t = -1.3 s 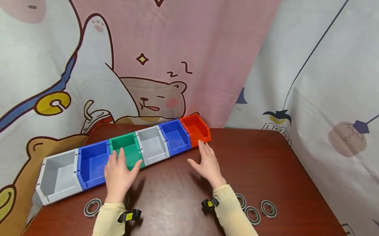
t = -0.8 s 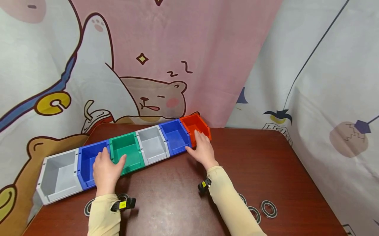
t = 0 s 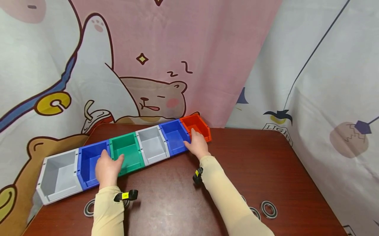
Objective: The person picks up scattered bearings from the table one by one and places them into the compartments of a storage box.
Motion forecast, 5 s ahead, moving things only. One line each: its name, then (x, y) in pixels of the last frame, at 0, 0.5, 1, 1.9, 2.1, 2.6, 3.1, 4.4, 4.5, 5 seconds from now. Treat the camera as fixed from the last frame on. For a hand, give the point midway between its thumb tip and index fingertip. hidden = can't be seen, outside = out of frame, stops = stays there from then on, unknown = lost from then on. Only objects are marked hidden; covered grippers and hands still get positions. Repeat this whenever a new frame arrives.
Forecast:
multicolored six-compartment storage box: (139, 150) (139, 150) (141, 151) (176, 149) (184, 150) (190, 154) (192, 156) stops
left hand: (113, 154) (113, 158) (113, 161) (148, 148) (156, 148) (166, 150) (168, 153) stops
right hand: (190, 135) (190, 136) (192, 137) (234, 146) (242, 150) (249, 158) (250, 160) (252, 162) (252, 166) (258, 189)

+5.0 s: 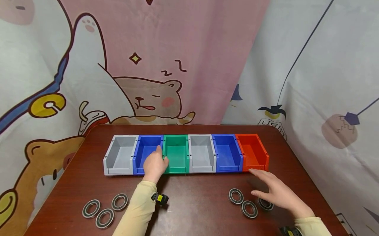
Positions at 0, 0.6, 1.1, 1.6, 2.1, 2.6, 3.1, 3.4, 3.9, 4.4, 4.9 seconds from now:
steel ring bearing: (266, 203) (266, 203) (266, 203) (264, 197) (261, 165) (255, 153) (249, 152) stops
right hand: (253, 183) (258, 201) (262, 205) (261, 198) (260, 168) (254, 153) (247, 153) (247, 154) (246, 154) (248, 154) (253, 158)

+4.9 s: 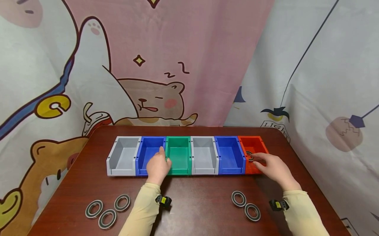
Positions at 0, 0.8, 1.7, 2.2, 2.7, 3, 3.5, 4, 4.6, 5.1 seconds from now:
steel ring bearing: (252, 212) (252, 212) (252, 212) (252, 211) (255, 206) (251, 192) (242, 170) (237, 156) (227, 155) (226, 157)
right hand: (256, 160) (255, 184) (249, 210) (250, 215) (252, 207) (249, 193) (241, 171) (236, 156) (227, 155) (226, 158)

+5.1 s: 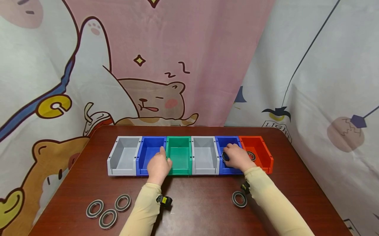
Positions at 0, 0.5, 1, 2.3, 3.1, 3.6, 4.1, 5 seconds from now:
steel ring bearing: (239, 199) (239, 199) (239, 199) (239, 199) (239, 199) (239, 199) (239, 200) (220, 184)
right hand: (227, 158) (227, 159) (226, 157) (240, 177) (237, 199) (237, 202) (237, 202) (218, 185)

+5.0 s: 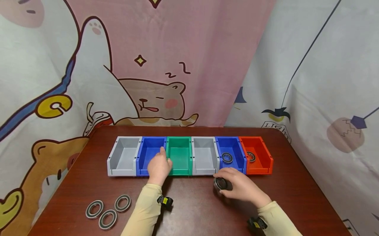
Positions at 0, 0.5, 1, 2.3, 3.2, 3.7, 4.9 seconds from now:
steel ring bearing: (221, 184) (210, 166) (205, 155) (201, 158) stops
right hand: (219, 185) (209, 167) (203, 156) (201, 159) (202, 155) (222, 148) (270, 149)

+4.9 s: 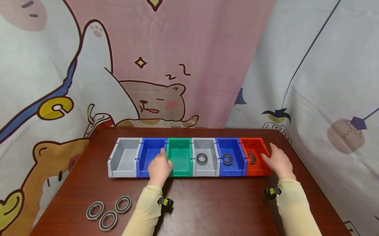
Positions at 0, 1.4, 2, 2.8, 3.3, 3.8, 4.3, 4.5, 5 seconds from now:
steel ring bearing: (123, 205) (123, 205) (123, 205) (123, 205) (123, 205) (125, 203) (128, 201) (135, 196) (166, 174)
left hand: (167, 155) (167, 156) (159, 169) (139, 186) (132, 199) (131, 204) (130, 203) (137, 196) (170, 174)

